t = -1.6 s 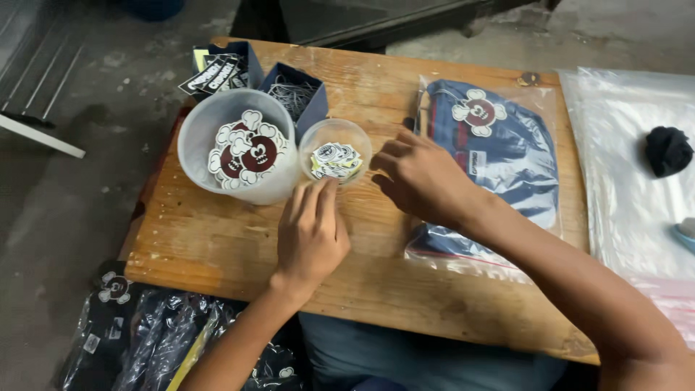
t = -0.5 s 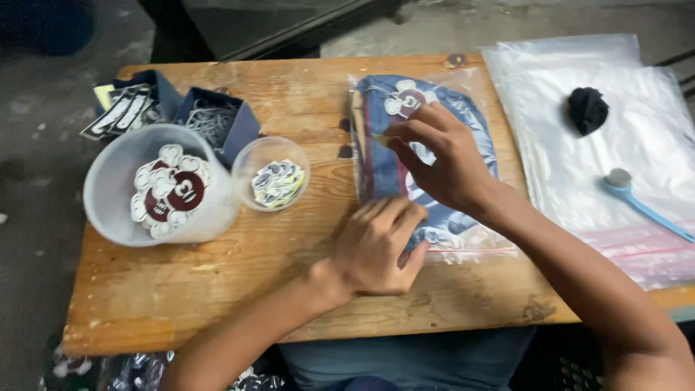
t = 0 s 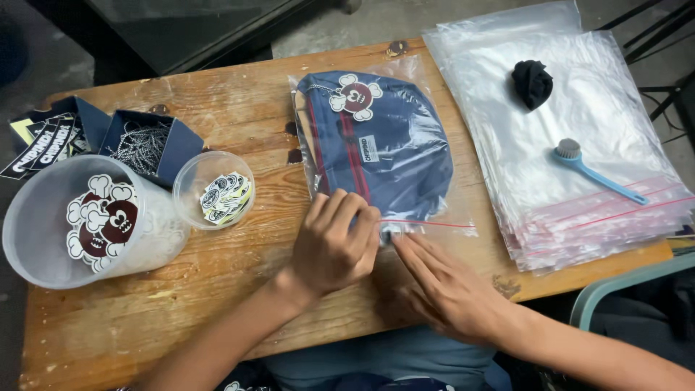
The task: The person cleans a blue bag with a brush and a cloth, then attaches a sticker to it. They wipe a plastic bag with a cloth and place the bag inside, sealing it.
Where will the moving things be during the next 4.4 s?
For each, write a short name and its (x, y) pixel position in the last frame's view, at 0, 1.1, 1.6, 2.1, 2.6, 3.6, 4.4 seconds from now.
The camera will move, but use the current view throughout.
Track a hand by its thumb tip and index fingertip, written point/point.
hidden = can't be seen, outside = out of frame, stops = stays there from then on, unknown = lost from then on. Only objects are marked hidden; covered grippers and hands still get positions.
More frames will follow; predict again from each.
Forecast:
clear plastic zip bag: (380, 152) (377, 158) (387, 164) stops
small white logo sticker: (389, 231) (368, 172) stops
left hand: (374, 214)/(367, 221) (373, 249)/(368, 231) (375, 258)/(371, 243) stops
right hand: (403, 290)/(394, 244) (477, 234)/(482, 235) (484, 241)/(495, 243) (481, 241)/(487, 246) (468, 249)/(477, 255) (452, 257)/(465, 261) (441, 253)/(452, 254)

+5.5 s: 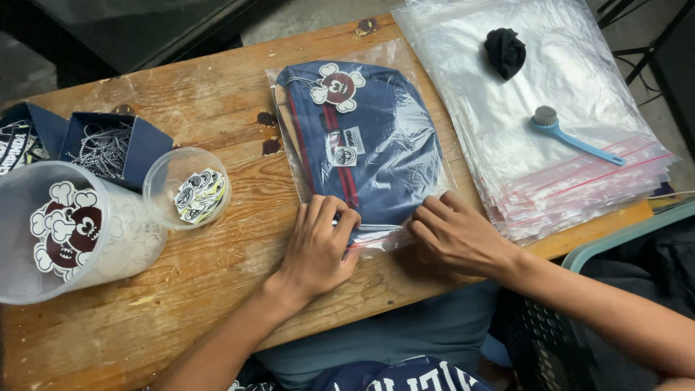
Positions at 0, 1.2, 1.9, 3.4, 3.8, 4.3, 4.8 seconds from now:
left hand: (356, 243)/(353, 229) (358, 245)/(355, 230) (358, 245)/(354, 231) (346, 249)/(341, 227) (340, 253)/(340, 221) (341, 249)/(337, 219) (333, 254)/(330, 218)
right hand: (414, 233)/(425, 233) (409, 234)/(416, 237) (403, 233)/(410, 235) (377, 241)/(387, 242) (369, 251)/(381, 247) (367, 250)/(375, 249) (360, 246)/(370, 248)

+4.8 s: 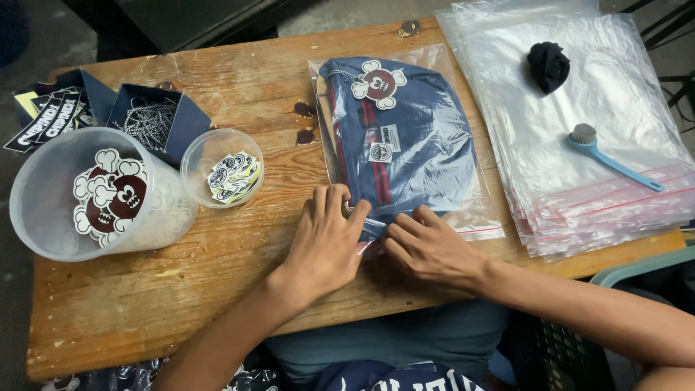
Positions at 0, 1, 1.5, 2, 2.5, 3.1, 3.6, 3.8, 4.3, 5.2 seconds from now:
blue fabric pouch with skull tag: (396, 140) (396, 140) (396, 140) (396, 140) (396, 140) (396, 140) (396, 145) (402, 150) (439, 170) (386, 191)
clear plastic zip bag: (401, 147) (401, 148) (401, 148) (401, 149) (401, 149) (400, 147) (396, 154) (396, 161) (429, 178) (383, 194)
left hand: (358, 249)/(361, 212) (350, 252)/(360, 214) (348, 253)/(361, 216) (335, 248)/(357, 215) (331, 241)/(359, 214) (339, 239)/(358, 216) (414, 271)/(397, 241) (394, 234)/(363, 223) (440, 212)/(450, 171) (369, 226)/(366, 187)
right hand: (390, 243)/(398, 246) (383, 240)/(393, 245) (378, 238)/(389, 245) (370, 243)/(381, 248) (367, 242)/(378, 247) (371, 263)/(384, 239) (380, 79)/(375, 44) (428, 77)/(445, 79) (500, 133)/(522, 107) (377, 210)/(411, 145)

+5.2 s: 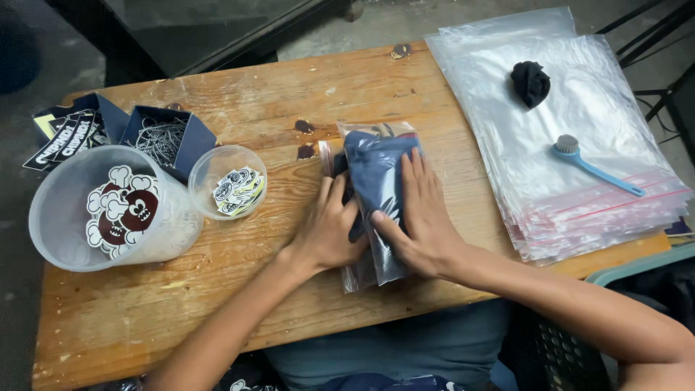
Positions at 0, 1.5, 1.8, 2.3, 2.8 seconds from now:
left hand: (367, 235)/(363, 198) (369, 186)/(388, 146) (369, 186)/(388, 149) (369, 185)/(401, 148) (365, 189)/(397, 149)
right hand: (374, 219)/(404, 158) (350, 239)/(384, 177) (351, 239)/(382, 181) (356, 237)/(379, 182) (355, 238)/(380, 186)

